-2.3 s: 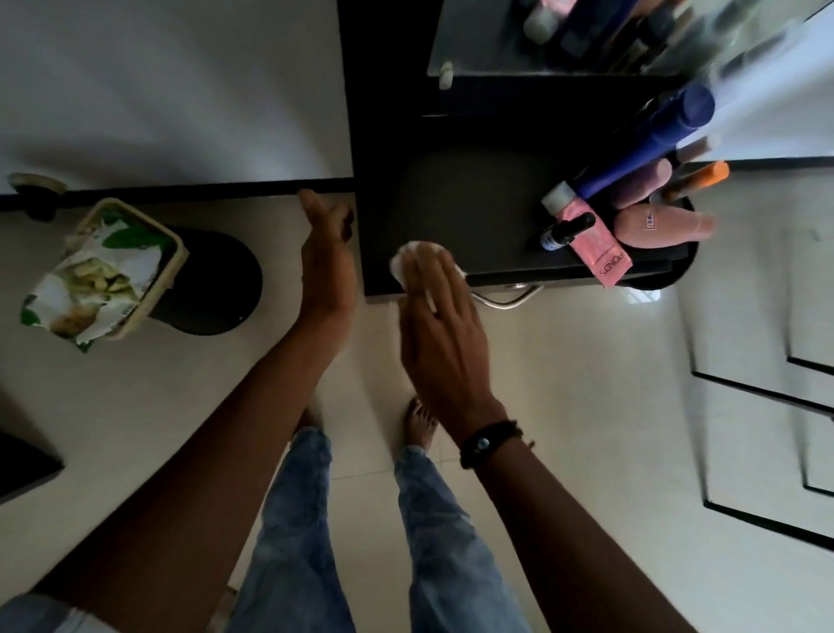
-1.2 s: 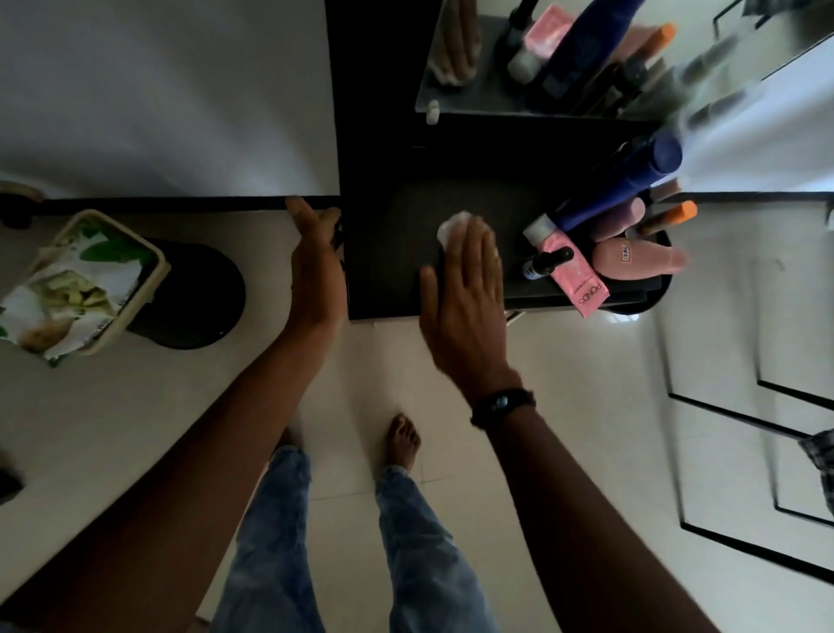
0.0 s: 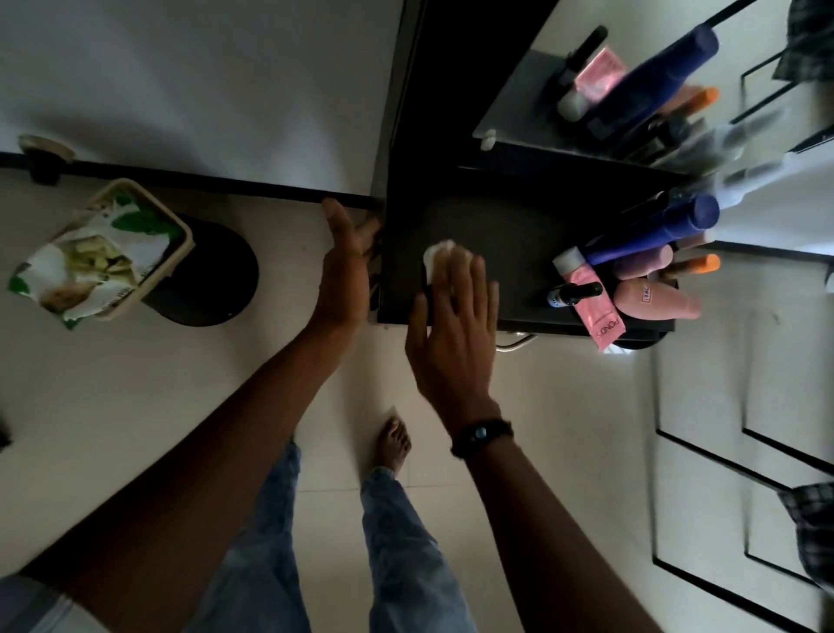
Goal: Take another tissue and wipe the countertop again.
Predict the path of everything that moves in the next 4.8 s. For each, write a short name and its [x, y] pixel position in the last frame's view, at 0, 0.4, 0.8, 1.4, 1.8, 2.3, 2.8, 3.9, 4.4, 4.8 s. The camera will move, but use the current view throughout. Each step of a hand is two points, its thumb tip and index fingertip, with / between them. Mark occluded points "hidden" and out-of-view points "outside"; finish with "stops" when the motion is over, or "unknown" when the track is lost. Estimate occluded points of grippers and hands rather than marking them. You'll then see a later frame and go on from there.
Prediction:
white tissue: [440, 257] [462, 306] [492, 292] [544, 202] [547, 212] [455, 227] [407, 279] [398, 251] [382, 188] [461, 214]
left hand: [330, 211]/[381, 215] [338, 219]/[367, 215] [366, 223]/[378, 216] [384, 211]/[385, 203] [375, 200]/[380, 194] [363, 195]/[385, 194] [348, 214]/[375, 211] [352, 244]/[387, 234] [338, 228]/[379, 223] [350, 233]/[376, 230]
right hand: [422, 301]/[447, 258] [431, 349]/[464, 307] [465, 334]/[496, 296] [490, 201]/[547, 205] [503, 218]/[552, 212] [450, 268]/[460, 225] [429, 324]/[408, 280] [373, 310]/[386, 257] [358, 237]/[373, 190] [373, 316]/[451, 231]

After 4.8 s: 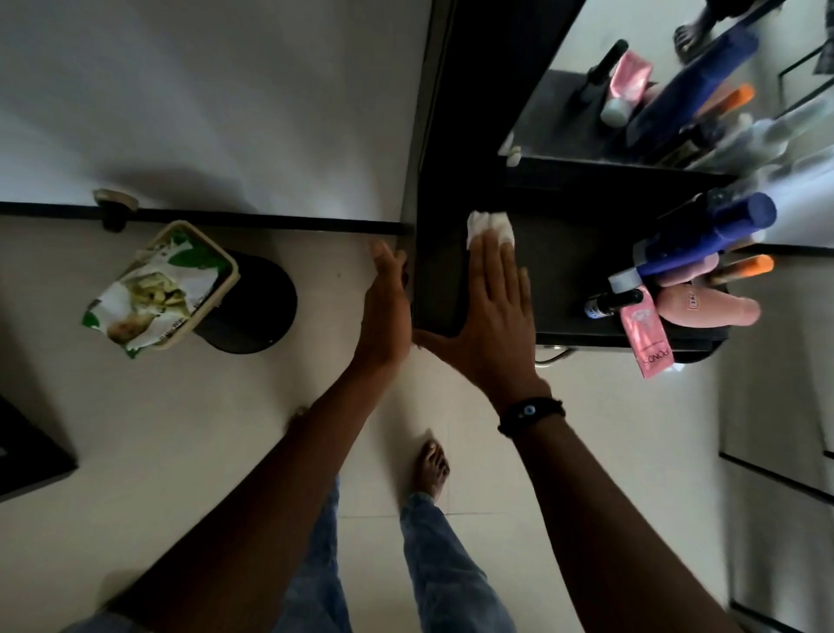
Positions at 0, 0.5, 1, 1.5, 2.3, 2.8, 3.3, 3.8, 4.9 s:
white tissue: [490, 228] [545, 321] [550, 265] [528, 226] [527, 232] [537, 295] [467, 346] [558, 461] [829, 493]
left hand: [383, 252]/[408, 250] [440, 273]/[425, 248] [438, 255]/[421, 232] [414, 242]/[419, 228] [398, 266]/[414, 252] [389, 280]/[406, 266] [398, 307]/[412, 297] [549, 466]/[507, 412] [830, 501]/[803, 455]
right hand: [408, 333]/[481, 245] [489, 377]/[534, 333] [506, 325]/[533, 277] [499, 269]/[514, 229] [519, 275]/[507, 243] [537, 346]/[523, 306] [477, 374]/[456, 349] [580, 470]/[559, 447] outside/[832, 465]

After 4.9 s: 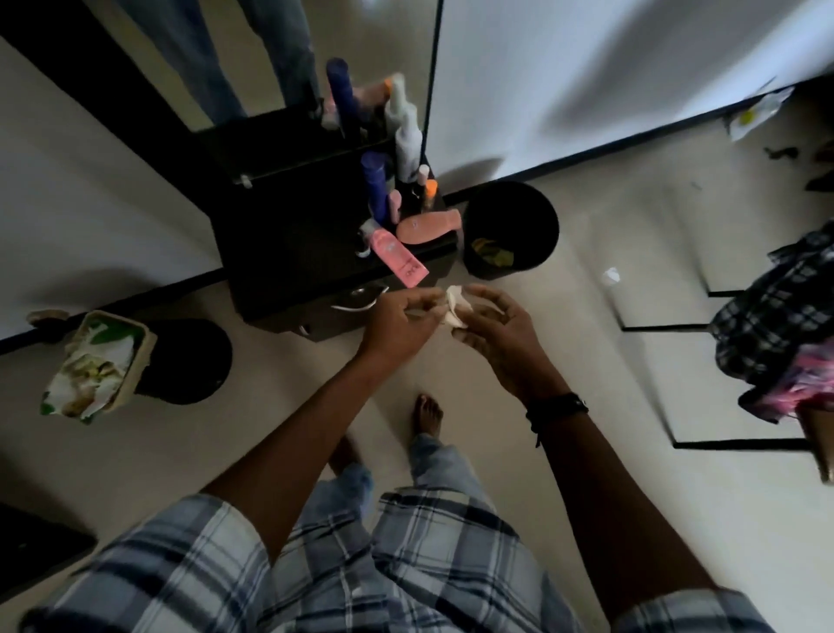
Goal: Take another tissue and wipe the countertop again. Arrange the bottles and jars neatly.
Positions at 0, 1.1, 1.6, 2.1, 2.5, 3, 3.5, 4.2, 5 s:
white tissue: [455, 307] [511, 233] hidden hidden hidden hidden hidden hidden hidden
pink Pond's tube: [396, 256] [396, 256] [396, 256] [396, 256] [396, 256] [394, 258] [396, 257] [385, 262] [323, 269]
small dark nail polish bottle: [364, 244] [364, 244] [364, 244] [364, 244] [364, 244] [364, 244] [362, 240] [357, 242] [296, 258]
peach lotion bottle: [427, 227] [427, 227] [427, 227] [427, 227] [427, 226] [422, 226] [424, 227] [417, 232] [403, 238]
slim orange-capped tube: [430, 194] [430, 194] [430, 194] [430, 194] [430, 194] [430, 194] [413, 212] [407, 217] [399, 223]
small bottle with pale pink cap: [422, 175] [422, 175] [422, 175] [422, 175] [422, 175] [422, 175] [422, 175] [411, 192] [404, 204]
left hand: [442, 310]/[438, 292] [474, 255]/[470, 237] [360, 296]/[353, 267] [328, 296]/[299, 265] [383, 268]/[333, 243] [395, 254]/[345, 237] [388, 244]/[360, 232] [374, 237]/[355, 228] [315, 248]/[300, 242]
right hand: [460, 310]/[464, 291] [509, 242]/[518, 230] [394, 289]/[418, 268] [365, 252]/[407, 229] [409, 237]/[443, 185] [398, 221]/[415, 181] [400, 229]/[414, 191] [390, 235]/[407, 200] [379, 234]/[404, 205]

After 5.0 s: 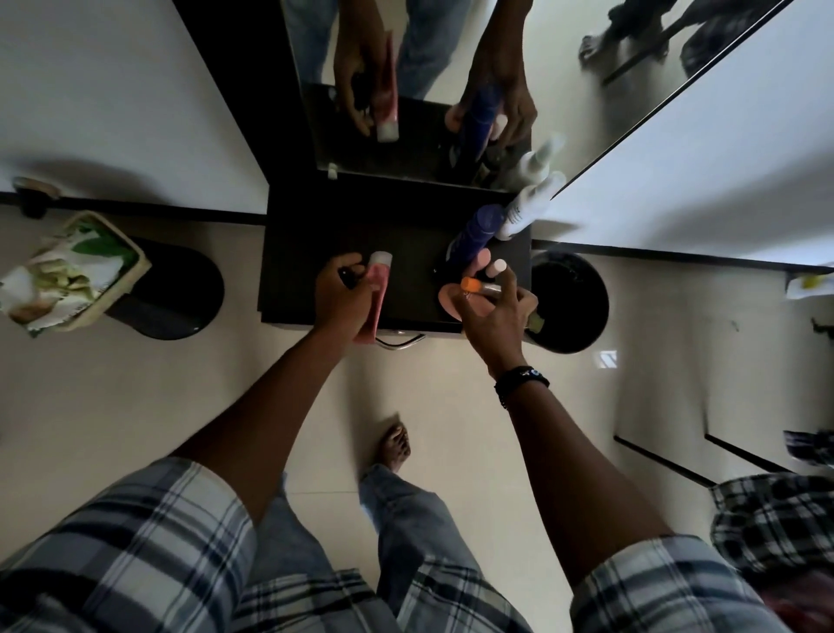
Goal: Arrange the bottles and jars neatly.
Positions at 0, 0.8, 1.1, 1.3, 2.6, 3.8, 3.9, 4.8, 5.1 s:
pink Pond's tube: [373, 298] [322, 258] [346, 271] [353, 278] [289, 232] [300, 244] stops
peach lotion bottle: [474, 301] [443, 296] [441, 295] [439, 298] [340, 259] [353, 265] stops
slim orange-capped tube: [480, 287] [453, 279] [451, 279] [449, 281] [334, 235] [340, 239] stops
small bottle with pale pink cap: [495, 269] [466, 262] [464, 263] [462, 272] [347, 231] [362, 232] stops
blue Nivea bottle: [472, 238] [472, 238] [472, 238] [472, 238] [472, 238] [472, 238] [472, 238] [430, 216] [377, 221]
slim pink bottle with black lettering: [477, 262] [477, 262] [477, 262] [477, 262] [477, 262] [477, 262] [477, 262] [449, 258] [410, 285]
dark bottle with black cap: [506, 222] [506, 222] [506, 222] [506, 222] [506, 222] [484, 228] [484, 225] [488, 213] [472, 234]
left hand: [376, 274]/[359, 257] [331, 252]/[325, 255] [356, 268]/[347, 258] [368, 280]/[369, 268] [287, 228]/[272, 233] [453, 286]/[406, 212] [468, 284]/[422, 210] [464, 247]/[432, 212] [413, 250]/[386, 226]
right hand: [453, 290]/[491, 267] [432, 279]/[465, 259] [433, 276]/[463, 259] [432, 280]/[463, 261] [335, 236]/[358, 208] [480, 229]/[537, 206] [480, 222]/[539, 205] [470, 206]/[521, 204] [457, 217]/[499, 213]

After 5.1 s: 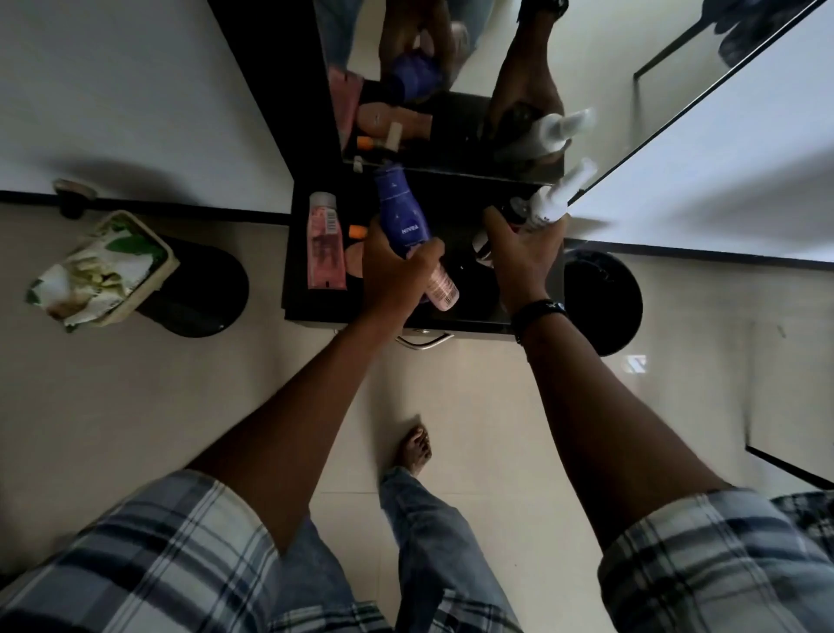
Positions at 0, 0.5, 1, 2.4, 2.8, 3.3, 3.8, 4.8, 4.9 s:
blue Nivea bottle: [403, 215] [312, 243] [264, 243] [199, 256] [142, 244] outside outside [141, 358] [173, 359]
slim pink bottle with black lettering: [435, 282] [340, 323] [306, 314] [233, 328] [188, 338] outside outside [194, 420] [217, 412]
white spray bottle: [554, 200] [352, 237] [297, 255] [240, 284] [183, 285] outside outside [185, 395] [214, 386]
dark bottle with black cap: [502, 228] [370, 283] [328, 286] [324, 262] [275, 272] hidden hidden [236, 236] [307, 304]
left hand: [440, 245]/[412, 220] [352, 274]/[336, 250] [310, 263]/[292, 248] [226, 264]/[269, 256] [146, 268]/[238, 246] outside/[9, 70] outside/[3, 196] [140, 393]/[239, 340] [195, 369]/[250, 343]
right hand: [486, 211]/[530, 206] [355, 255]/[354, 244] [306, 258]/[301, 263] [292, 254]/[311, 237] [244, 246]/[256, 252] outside outside [269, 223]/[239, 163] [309, 302]/[316, 272]

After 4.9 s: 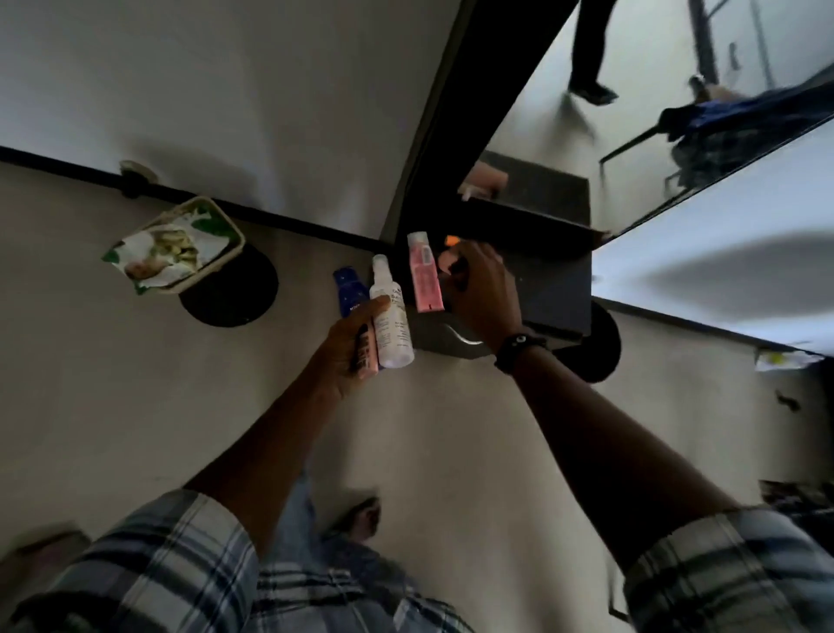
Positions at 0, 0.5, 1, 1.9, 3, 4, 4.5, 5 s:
pink Pond's tube: [425, 273] [424, 265] [385, 273] [284, 303] [284, 335] [368, 216] [383, 222] [398, 229]
small dark nail polish bottle: hidden hidden hidden [313, 306] [304, 330] [446, 208] stops
blue Nivea bottle: [352, 298] [338, 272] [332, 260] [243, 292] [245, 328] [345, 220] [363, 225] [379, 232]
slim pink bottle with black lettering: [366, 347] [348, 322] [330, 311] [251, 330] [251, 367] [352, 286] [367, 288] [381, 295]
white spray bottle: [390, 318] [372, 296] [359, 288] [270, 306] [270, 345] [384, 253] [398, 259] [412, 267]
dark bottle with black cap: [459, 271] [442, 282] [418, 306] [337, 336] [313, 341] [455, 210] [472, 222] [494, 217]
left hand: [395, 299]/[395, 299] [369, 283]/[377, 281] [360, 274]/[371, 278] [261, 293]/[280, 301] [267, 332]/[280, 339] [386, 245]/[374, 229] [402, 251]/[386, 234] [417, 259]/[401, 241]
right hand: [448, 274]/[453, 255] [421, 278]/[431, 279] [385, 295]/[386, 285] [324, 305]/[325, 312] [296, 338]/[304, 335] [436, 210]/[445, 208] [456, 225]/[470, 214] [476, 213]/[502, 204]

